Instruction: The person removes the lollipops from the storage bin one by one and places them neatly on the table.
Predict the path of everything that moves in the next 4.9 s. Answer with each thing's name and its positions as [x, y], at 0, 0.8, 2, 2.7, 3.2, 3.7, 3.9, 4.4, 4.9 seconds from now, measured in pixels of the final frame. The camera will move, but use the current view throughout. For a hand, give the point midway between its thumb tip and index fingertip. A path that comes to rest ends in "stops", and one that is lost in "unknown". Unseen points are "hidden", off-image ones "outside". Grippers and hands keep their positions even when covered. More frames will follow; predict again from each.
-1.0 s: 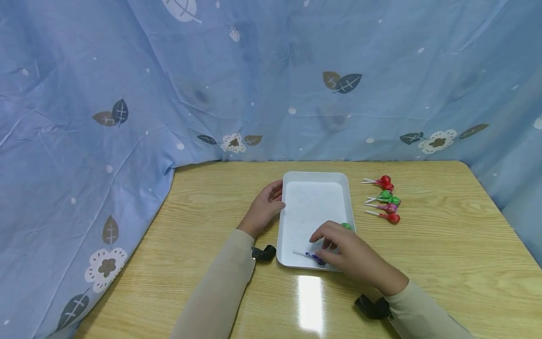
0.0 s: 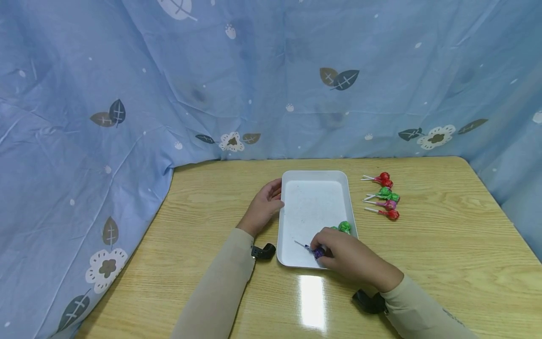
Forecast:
purple lollipop: [318, 251] [321, 242] [365, 213] [381, 216] [383, 216] [388, 219] [390, 219] stops
right hand: [317, 257] [320, 248] [367, 215] [383, 217] [386, 217] [391, 219] stops

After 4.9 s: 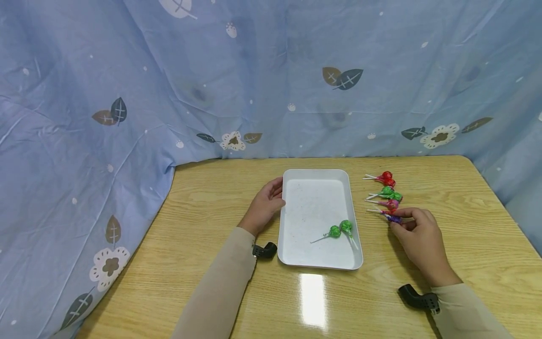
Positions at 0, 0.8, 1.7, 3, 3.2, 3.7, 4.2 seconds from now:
right hand: [397, 220] [398, 217] [383, 222] [324, 251] [323, 252] [327, 241] [332, 235]

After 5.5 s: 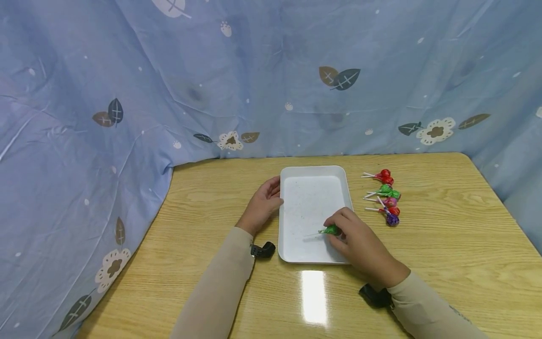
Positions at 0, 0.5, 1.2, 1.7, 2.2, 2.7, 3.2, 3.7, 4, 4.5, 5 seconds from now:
green lollipop: [331, 230] [333, 228] [334, 227] [341, 220] [357, 213] [362, 210] [365, 210] [368, 210] [370, 210] [375, 209] [382, 207]
right hand: [329, 233] [332, 231] [332, 230] [340, 222] [354, 214] [360, 211] [365, 210] [368, 209] [370, 209] [375, 208] [383, 206]

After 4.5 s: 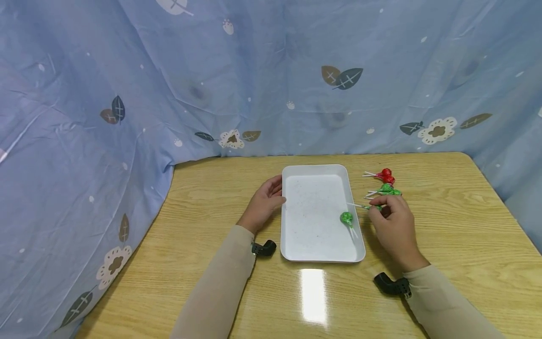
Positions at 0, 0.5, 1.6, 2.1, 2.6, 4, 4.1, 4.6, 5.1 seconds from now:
green lollipop: [376, 208] [383, 206] [396, 215] [400, 220] [401, 224] hidden hidden [392, 230] [392, 230]
right hand: [376, 208] [384, 206] [399, 215] [401, 220] [400, 223] [380, 226] [376, 228] [348, 230] [331, 232]

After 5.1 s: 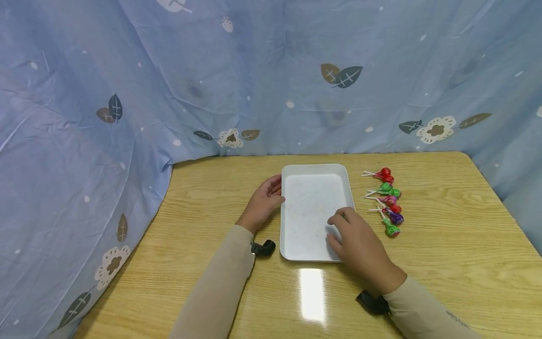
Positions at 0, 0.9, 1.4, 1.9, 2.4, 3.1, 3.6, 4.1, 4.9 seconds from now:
green lollipop: hidden hidden hidden [345, 221] [345, 221] [344, 224] [335, 233] [334, 232] [338, 225]

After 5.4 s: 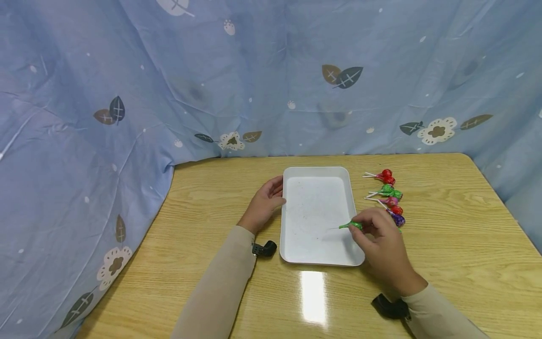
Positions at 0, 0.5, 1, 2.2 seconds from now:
green lollipop: [355, 225] [364, 224] [368, 228] [395, 239]
right hand: [356, 228] [366, 228] [368, 232] [392, 242]

